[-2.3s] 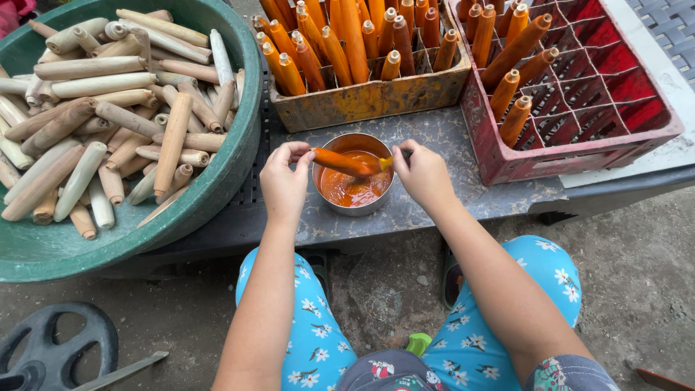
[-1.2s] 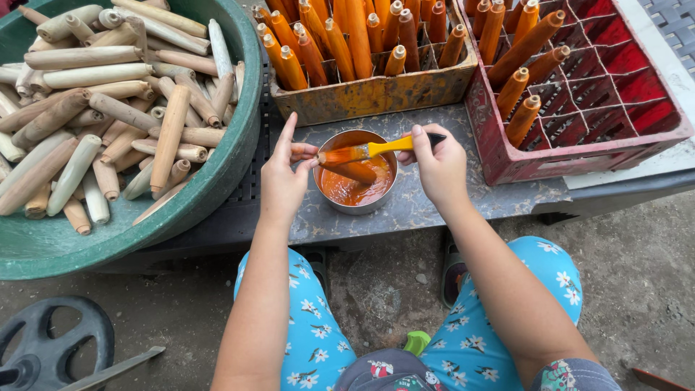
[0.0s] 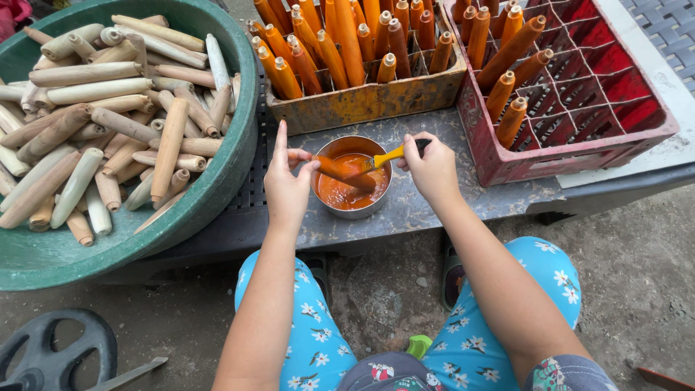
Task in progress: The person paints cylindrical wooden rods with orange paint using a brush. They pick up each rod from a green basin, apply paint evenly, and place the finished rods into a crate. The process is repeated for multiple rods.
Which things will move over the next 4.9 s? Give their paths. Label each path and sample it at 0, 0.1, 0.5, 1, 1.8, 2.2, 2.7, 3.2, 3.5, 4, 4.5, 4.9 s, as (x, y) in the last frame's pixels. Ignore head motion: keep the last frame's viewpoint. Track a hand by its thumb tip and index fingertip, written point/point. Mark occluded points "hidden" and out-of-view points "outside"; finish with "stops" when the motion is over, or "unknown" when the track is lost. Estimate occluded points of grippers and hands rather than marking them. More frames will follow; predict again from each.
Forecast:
orange painted wooden rod: (344, 174) (343, 174) (329, 173) (321, 169) (330, 172) (319, 171) (328, 177) (339, 179) (339, 176) (332, 165) (329, 161) (328, 159)
yellow-handled paintbrush: (389, 156) (388, 157) (387, 160) (362, 165) (378, 160) (384, 156) (383, 152) (392, 153) (387, 162) (383, 166) (377, 165) (376, 152)
left hand: (315, 165)/(280, 121) (310, 164)/(273, 121) (294, 166)/(252, 120) (294, 167)/(244, 125) (294, 174)/(259, 120) (274, 173)/(229, 130) (287, 172)/(246, 124) (307, 173)/(270, 123) (305, 172)/(269, 119) (307, 156)/(276, 120) (300, 153)/(299, 142) (302, 152)/(296, 154)
right hand: (406, 136)/(404, 146) (406, 137)/(405, 148) (395, 146)/(400, 151) (378, 156)/(374, 158) (390, 147)/(392, 149) (394, 145)/(397, 145) (408, 135)/(399, 144) (420, 131)/(410, 142) (411, 141)/(404, 151) (388, 160)/(394, 160) (388, 155)/(391, 155) (407, 144)/(397, 148)

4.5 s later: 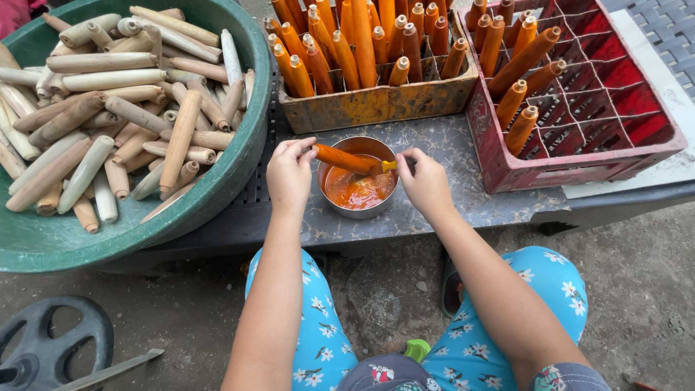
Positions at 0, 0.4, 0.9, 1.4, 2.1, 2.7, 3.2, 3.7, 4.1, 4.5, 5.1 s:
orange painted wooden rod: (342, 160) (341, 157) (332, 159) (317, 135) (301, 115) (379, 0) outside (523, 78) stops
yellow-handled paintbrush: (389, 166) (388, 154) (381, 168) (383, 172) (378, 191) (382, 197) stops
left hand: (314, 151)/(313, 140) (316, 149)/(309, 152) (316, 144)/(303, 157) (302, 102)/(283, 114) (261, 69)/(244, 86) outside outside (574, 40)/(557, 23) outside (398, 73)/(402, 57) (385, 34)/(387, 25)
right hand: (400, 157)/(403, 157) (419, 147)/(409, 150) (392, 168)/(393, 164) (394, 172)/(394, 165) (394, 211)/(388, 198) (410, 227)/(410, 196) (434, 242)/(431, 216) (432, 250)/(430, 226) (432, 253)/(432, 228) (405, 241)/(404, 219) (405, 234)/(407, 213)

